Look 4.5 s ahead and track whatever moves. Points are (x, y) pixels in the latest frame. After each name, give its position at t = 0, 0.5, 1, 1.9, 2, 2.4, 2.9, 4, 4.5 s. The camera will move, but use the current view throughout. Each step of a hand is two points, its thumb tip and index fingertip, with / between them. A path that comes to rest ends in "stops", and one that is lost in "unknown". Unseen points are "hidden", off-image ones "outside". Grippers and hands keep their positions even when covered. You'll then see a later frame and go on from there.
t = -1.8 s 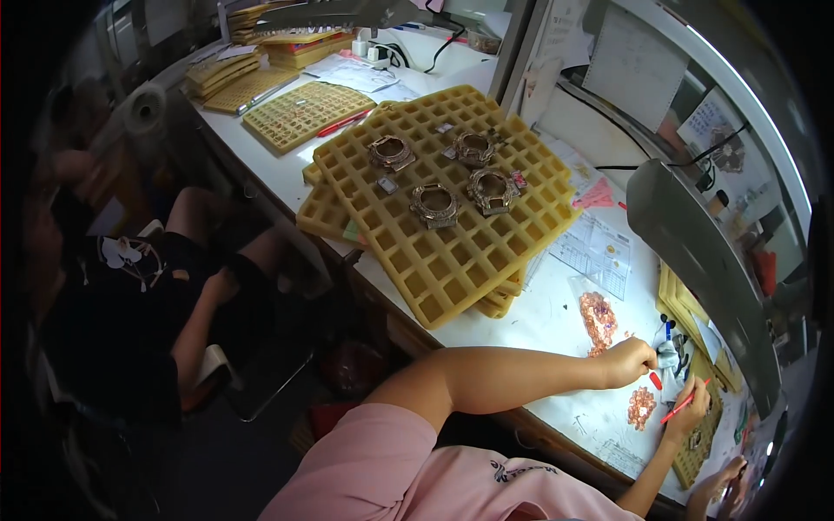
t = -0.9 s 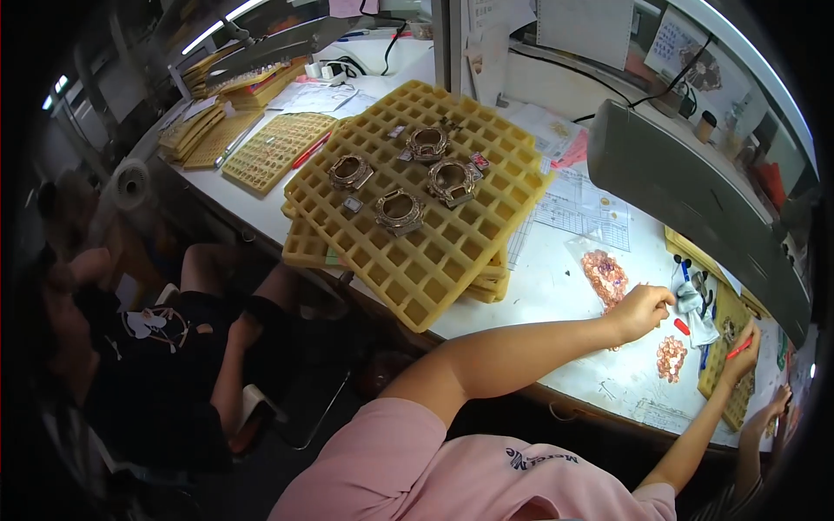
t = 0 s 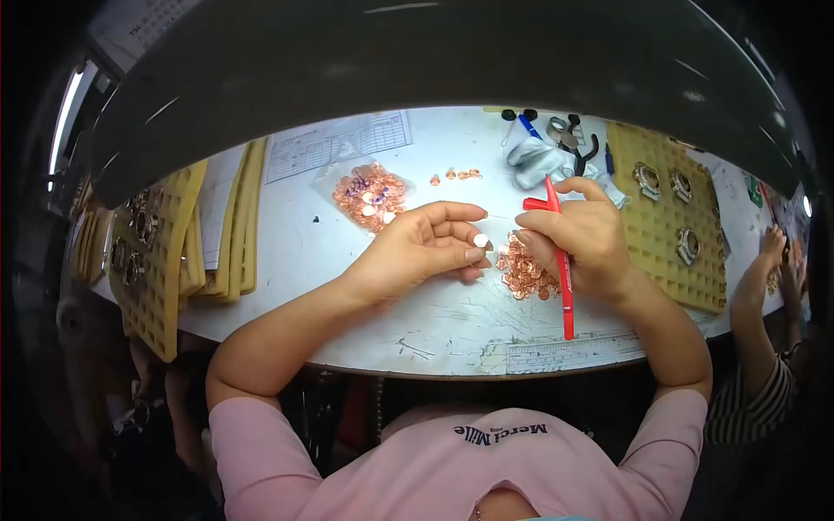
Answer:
red marker pen: (562, 258) (550, 276) (542, 283) (562, 279) (569, 280) (570, 277) (555, 288) (553, 290) (561, 287)
small rose-gold round charm: (481, 241) (491, 258) (496, 265) hidden hidden hidden hidden hidden hidden
left hand: (479, 249)/(485, 220) (483, 279)/(492, 220) (486, 279)/(495, 225) (415, 212)/(418, 201) (414, 227)/(414, 217) (422, 249)/(413, 241) (476, 257)/(488, 242) (482, 263)/(491, 240) (487, 271)/(495, 240)
right hand: (522, 235)/(526, 224) (511, 272)/(507, 242) (505, 277)/(490, 253) (523, 267)/(530, 256) (531, 272)/(536, 260) (538, 272)/(532, 245) (514, 278)/(517, 255) (507, 282)/(505, 257) (518, 278)/(518, 262)

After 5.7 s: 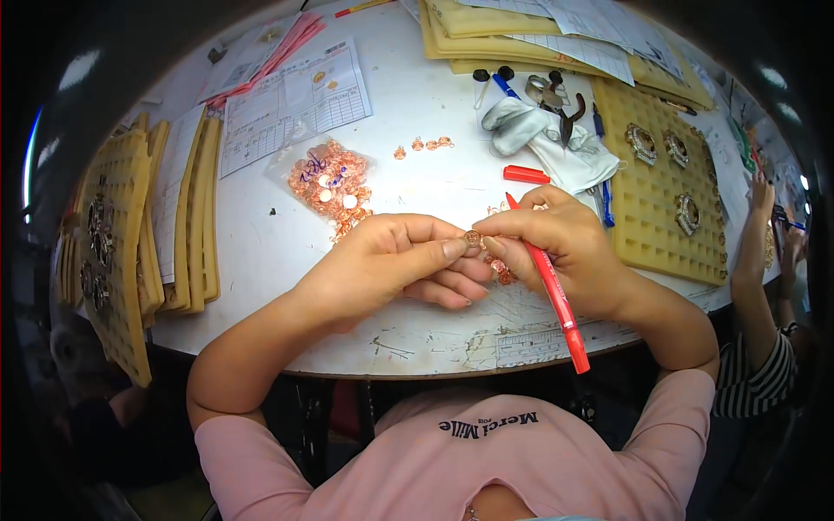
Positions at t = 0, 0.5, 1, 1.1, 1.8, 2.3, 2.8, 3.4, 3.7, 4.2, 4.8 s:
red marker pen: (549, 277) (548, 273) (562, 263) (572, 256) (555, 254) (543, 264) (540, 266) (548, 262) (552, 257) (544, 265) (537, 274)
small rose-gold round charm: hidden hidden hidden hidden (416, 221) (463, 237) (465, 240) hidden hidden hidden hidden
small rose-gold round charm: hidden hidden hidden hidden hidden hidden hidden (398, 228) (402, 228) (457, 242) (470, 242)
left hand: (459, 239)/(479, 252) (453, 232)/(478, 252) (399, 177)/(420, 172) (376, 179)/(381, 170) (419, 230)/(410, 218) (456, 251)/(463, 208) (458, 255)/(467, 209) (395, 204)/(403, 182) (394, 233)/(390, 217) (446, 231)/(457, 237) (456, 244)/(467, 231)
right hand: (490, 256)/(478, 236) (491, 253)/(488, 241) (518, 247)/(518, 234) (528, 243)/(533, 230) (513, 236)/(514, 223) (491, 247)/(489, 228) (494, 250)/(480, 227) (512, 243)/(513, 231) (517, 244)/(513, 220) (501, 244)/(498, 223) (497, 253)/(474, 231)

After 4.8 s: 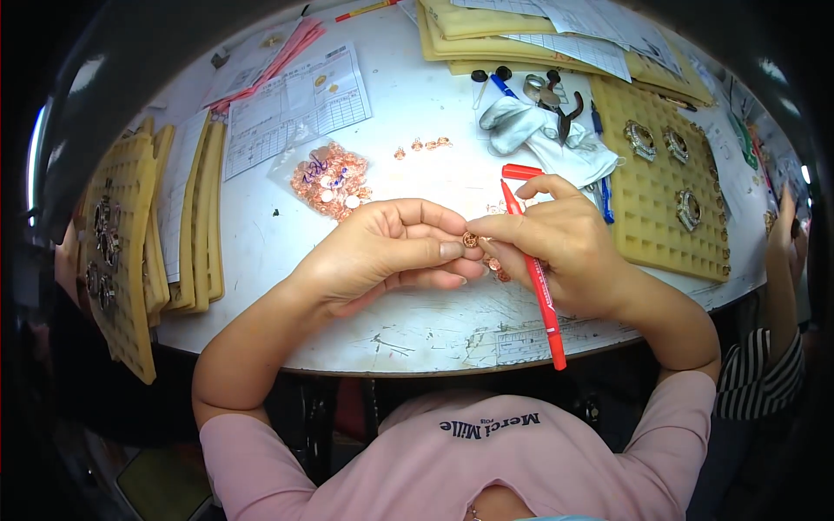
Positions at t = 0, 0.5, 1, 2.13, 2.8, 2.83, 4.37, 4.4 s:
red marker pen: (536, 271) (541, 276) (531, 275) (552, 252) (539, 257) stops
left hand: (455, 242)/(467, 230) (451, 240)/(460, 218) (453, 244)/(462, 217) (371, 213)/(365, 195) (443, 236)/(442, 205) (448, 239)/(448, 203) (390, 211)/(384, 204) (395, 210)/(389, 204)
right hand: (496, 251)/(472, 229) (485, 259)/(477, 236) (478, 264)/(471, 238) (516, 235)/(521, 212) (496, 243)/(504, 223) (495, 244)/(503, 224) (498, 252)/(511, 227) (497, 251)/(510, 228)

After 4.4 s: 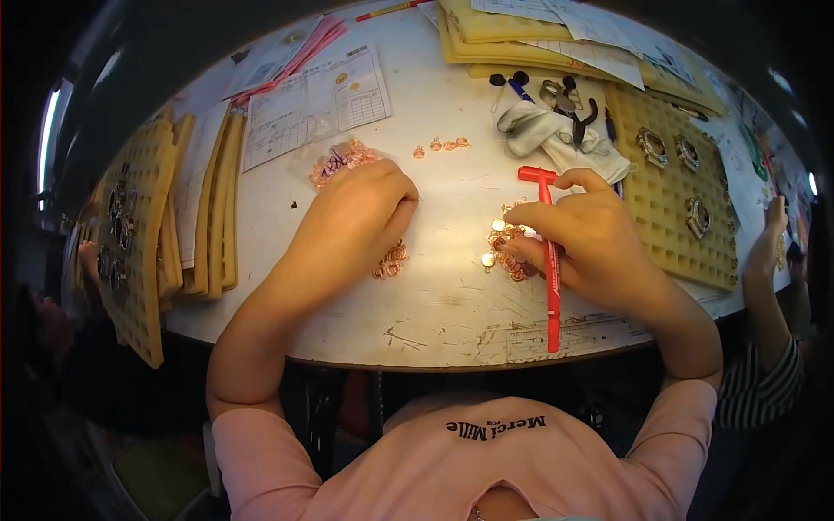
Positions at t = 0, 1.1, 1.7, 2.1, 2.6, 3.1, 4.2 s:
red marker pen: (551, 259) (537, 267) (553, 260) (558, 252) (554, 247) (551, 248) (541, 265)
left hand: (412, 207)/(406, 201) (468, 250)/(479, 212) (414, 201)/(417, 178) (391, 231)/(386, 216) (394, 188)/(390, 179) (400, 214)/(401, 193) (473, 246)/(477, 205)
right hand: (511, 250)/(524, 228) (492, 266)/(493, 231) (516, 250)/(522, 232) (521, 239)/(525, 213) (515, 235)/(524, 215) (514, 235)/(518, 216) (497, 266)/(499, 229)

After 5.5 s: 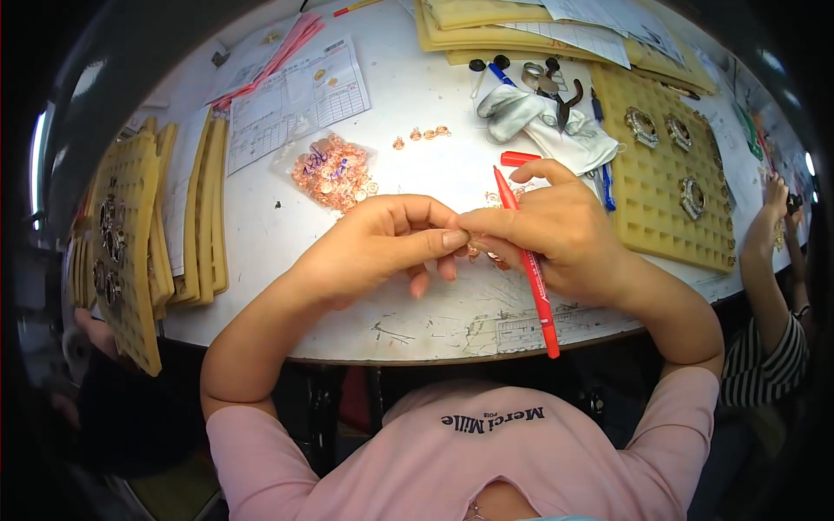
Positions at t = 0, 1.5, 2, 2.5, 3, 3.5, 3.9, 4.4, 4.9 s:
red marker pen: (529, 258) (530, 259) (534, 259) (565, 244) (565, 263) (561, 265) (582, 229) (579, 210) (573, 217)
small rose-gold round charm: (464, 234) (475, 227) (475, 225) (472, 221) (472, 225) (470, 227) (467, 210) (411, 143) (413, 146)
left hand: (461, 236)/(469, 243) (461, 227)/(476, 238) (455, 226)/(470, 233) (453, 221)/(470, 230) (453, 225)/(469, 236) (453, 226)/(470, 235) (445, 209)/(462, 216) (398, 155)/(394, 147) (406, 220)/(396, 211)
right hand: (480, 251)/(466, 223) (480, 244)/(472, 220) (484, 243)/(473, 205) (504, 216)/(496, 176) (494, 243)/(484, 214) (491, 246)/(488, 221) (503, 204)/(504, 189) (510, 188)/(506, 168) (506, 189)/(503, 176)

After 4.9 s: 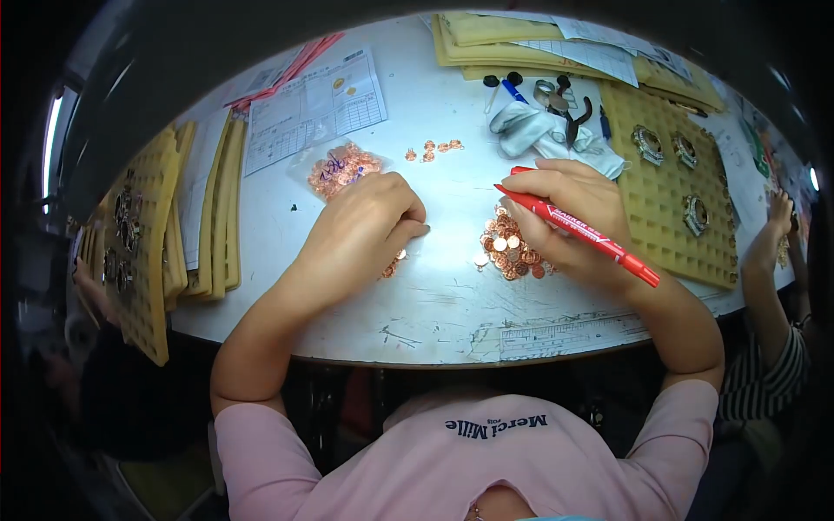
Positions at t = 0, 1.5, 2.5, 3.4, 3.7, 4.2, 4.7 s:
red marker pen: (580, 232) (536, 259) (547, 260) (576, 252) (572, 250) (558, 255) (555, 253)
small rose-gold round charm: (426, 227) (477, 244) (483, 236) hidden hidden hidden hidden
left hand: (419, 228)/(409, 219) (469, 249)/(472, 203) (467, 243)/(485, 246) (391, 223)/(395, 207) (393, 214)/(390, 205) (457, 224)/(457, 216) (459, 242)/(468, 203)
right hand: (517, 203)/(514, 190) (494, 247)/(478, 223) (493, 254)/(482, 226) (533, 246)/(528, 223) (527, 237)/(519, 217) (511, 240)/(507, 220) (506, 235)/(507, 216)

